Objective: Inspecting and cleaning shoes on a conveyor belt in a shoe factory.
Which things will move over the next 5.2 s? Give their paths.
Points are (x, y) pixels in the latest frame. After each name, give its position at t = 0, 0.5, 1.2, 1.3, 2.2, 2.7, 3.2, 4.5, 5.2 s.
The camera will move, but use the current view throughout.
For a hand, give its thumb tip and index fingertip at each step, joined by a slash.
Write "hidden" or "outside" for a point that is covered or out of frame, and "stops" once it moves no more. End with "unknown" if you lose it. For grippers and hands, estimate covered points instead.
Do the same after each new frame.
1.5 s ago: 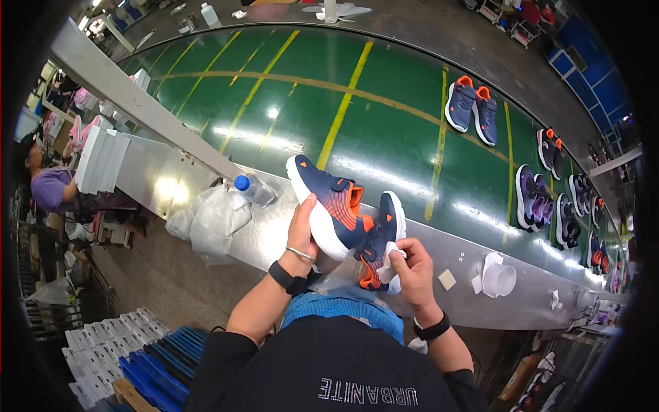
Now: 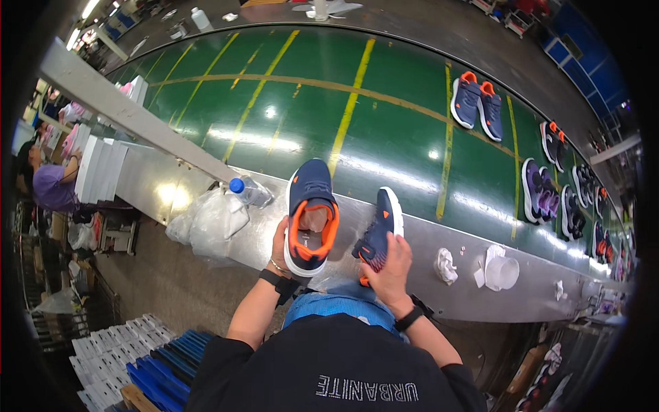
navy and orange sneaker: (311, 214) (307, 225) (349, 224) (349, 222) (313, 224) (304, 223) (326, 225) (486, 162) (460, 168)
navy and orange sneaker: (380, 233) (393, 230) (393, 239) (390, 238) (387, 243) (382, 243) (355, 229) (503, 172) (500, 174)
left hand: (285, 216)/(314, 210) (295, 244)/(287, 225) (330, 229)/(348, 230) (331, 225)/(351, 225) (318, 233)/(315, 201) (294, 232)/(300, 220) (299, 251)/(298, 229) (484, 212)/(489, 194) (318, 280)/(322, 263)
right hand: (366, 265)/(391, 236) (399, 259)/(408, 229) (376, 239)/(379, 225) (372, 242)/(375, 228) (382, 263)/(383, 243) (380, 263)/(384, 245) (351, 258)/(367, 246) (417, 344)/(418, 339) (385, 291)/(387, 297)

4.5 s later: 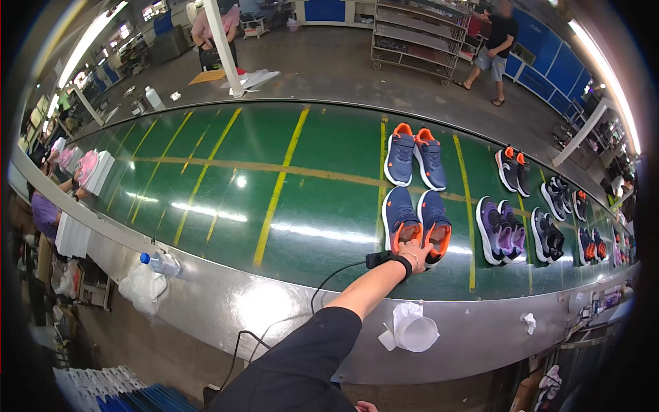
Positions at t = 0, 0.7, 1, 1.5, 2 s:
navy and orange sneaker: (401, 221) (326, 248) (326, 248) hidden hidden
navy and orange sneaker: (433, 225) (411, 235) hidden hidden hidden
left hand: (423, 268)/(428, 248) (244, 349)/(249, 334) (241, 360)/(244, 347) (248, 358)/(245, 346) (284, 395)/(280, 385)
right hand: (356, 408)/(359, 402) (307, 360)/(313, 366) (264, 345)/(271, 348) (267, 357)/(269, 350) (302, 350)/(289, 335)

